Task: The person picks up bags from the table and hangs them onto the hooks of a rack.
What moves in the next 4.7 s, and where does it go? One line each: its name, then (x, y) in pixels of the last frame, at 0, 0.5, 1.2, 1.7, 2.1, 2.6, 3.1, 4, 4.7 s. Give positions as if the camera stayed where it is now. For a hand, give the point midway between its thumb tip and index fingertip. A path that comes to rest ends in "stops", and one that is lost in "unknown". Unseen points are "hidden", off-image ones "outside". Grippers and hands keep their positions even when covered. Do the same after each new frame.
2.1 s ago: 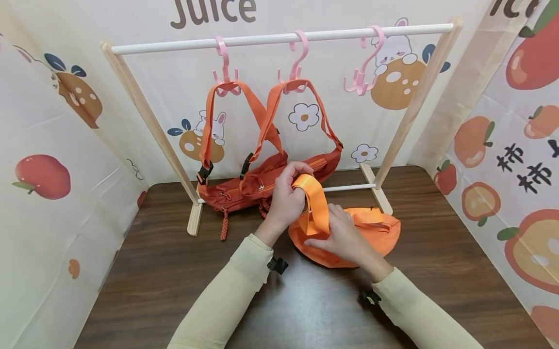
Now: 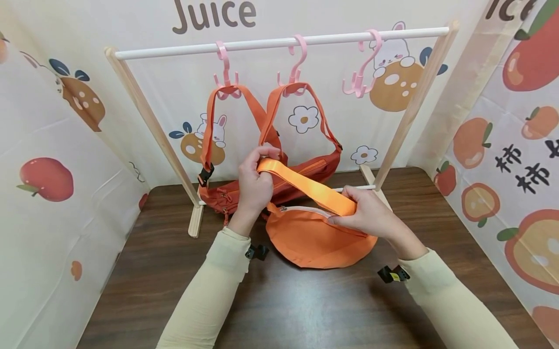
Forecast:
bright orange waist bag: (321, 235) (320, 236) (323, 235) (330, 229) (335, 223) (340, 213) (341, 201) (349, 195) (347, 198)
left hand: (273, 159) (270, 156) (276, 156) (289, 143) (318, 122) (331, 112) (329, 87) (332, 71) (332, 81)
right hand: (334, 214) (352, 190) (367, 145) (364, 125) (359, 119) (362, 112) (374, 84) (377, 70) (375, 82)

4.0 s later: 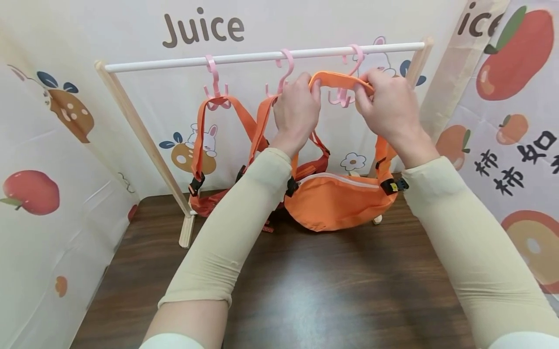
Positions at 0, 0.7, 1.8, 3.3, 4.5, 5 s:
bright orange waist bag: (337, 201) (336, 203) (329, 209) (327, 211) (331, 207) (333, 199)
left hand: (318, 82) (318, 91) (305, 128) (306, 124) (326, 88) (323, 89)
right hand: (360, 81) (359, 92) (355, 111) (356, 98) (364, 83) (363, 79)

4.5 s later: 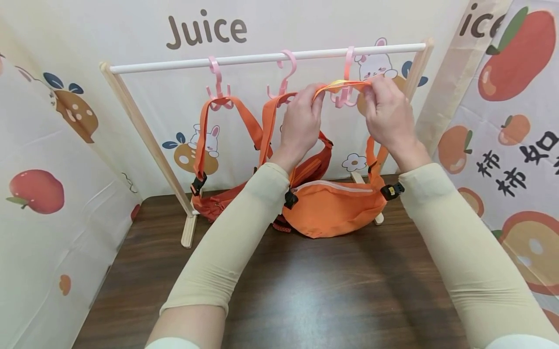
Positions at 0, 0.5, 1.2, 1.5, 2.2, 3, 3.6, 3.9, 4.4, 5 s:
left hand: (328, 89) (324, 90) (325, 92) (325, 91) (323, 104) (316, 126) (313, 132) (317, 133) (315, 139) (310, 145)
right hand: (365, 84) (365, 80) (365, 81) (365, 79) (360, 92) (357, 98) (358, 99) (356, 101) (354, 101) (360, 106)

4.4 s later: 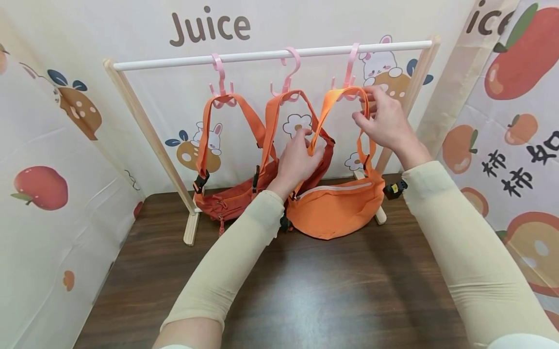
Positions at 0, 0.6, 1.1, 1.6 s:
left hand: (319, 138) (313, 144) (309, 155) (308, 166)
right hand: (358, 99) (364, 104) (364, 119) (354, 140)

